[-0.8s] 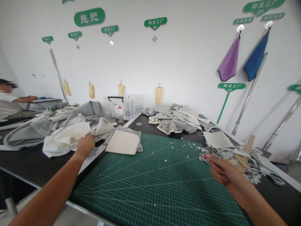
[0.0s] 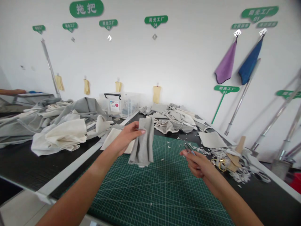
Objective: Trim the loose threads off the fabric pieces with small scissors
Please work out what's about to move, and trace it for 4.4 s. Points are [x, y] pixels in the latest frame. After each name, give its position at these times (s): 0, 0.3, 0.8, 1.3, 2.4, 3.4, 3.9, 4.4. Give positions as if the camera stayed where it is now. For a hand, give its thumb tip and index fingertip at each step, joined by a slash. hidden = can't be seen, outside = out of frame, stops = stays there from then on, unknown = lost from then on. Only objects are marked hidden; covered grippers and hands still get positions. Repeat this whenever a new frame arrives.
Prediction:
gray fabric piece: [143, 143] [171, 166] [170, 170] [171, 176] [176, 170] [175, 173] [172, 161] [169, 163]
small blue-handled thread snips: [190, 149] [183, 151] [183, 161] [181, 162] [197, 149] [192, 155] [189, 158] [184, 163]
left hand: [144, 131]/[146, 127] [174, 152]/[175, 145] [170, 158]/[168, 156] [172, 157]/[174, 160] [166, 157]/[165, 152] [175, 166]/[175, 154] [164, 152]/[165, 144] [165, 149]/[164, 139]
right hand: [184, 151]/[182, 154] [181, 150]/[188, 162] [176, 159]/[180, 164] [174, 164]/[179, 169] [192, 151]/[202, 165] unknown

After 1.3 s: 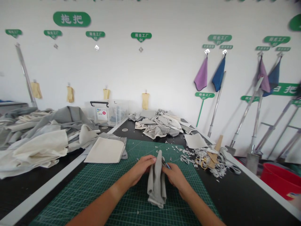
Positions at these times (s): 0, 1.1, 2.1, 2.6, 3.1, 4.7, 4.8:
gray fabric piece: [157, 180] [161, 172] [160, 176] [157, 164] [155, 166] [164, 174] [164, 174]
small blue-handled thread snips: [166, 164] [178, 150] [174, 156] [172, 159] [168, 164] hidden [191, 164]
left hand: [157, 160]/[159, 163] [152, 162]/[152, 156] [159, 169]/[160, 158] [149, 157]/[151, 148] [150, 153]/[150, 143] [134, 159]/[134, 154] [132, 159]/[132, 154]
right hand: [160, 167]/[165, 172] [173, 152]/[183, 164] unknown

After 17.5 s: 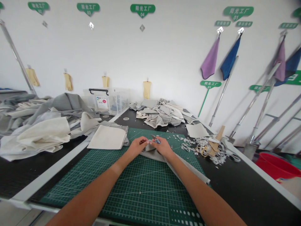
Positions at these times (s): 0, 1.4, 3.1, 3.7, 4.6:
gray fabric piece: [165, 160] [165, 160] [165, 160] [165, 160] [171, 158]

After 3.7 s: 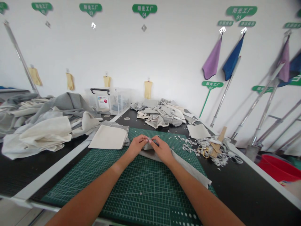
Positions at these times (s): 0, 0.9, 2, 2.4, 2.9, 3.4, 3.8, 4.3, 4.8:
gray fabric piece: [166, 161] [172, 159] stops
left hand: [148, 140]/[148, 140] [148, 140]/[148, 140] [151, 143]/[148, 148] [149, 141]/[149, 142] stops

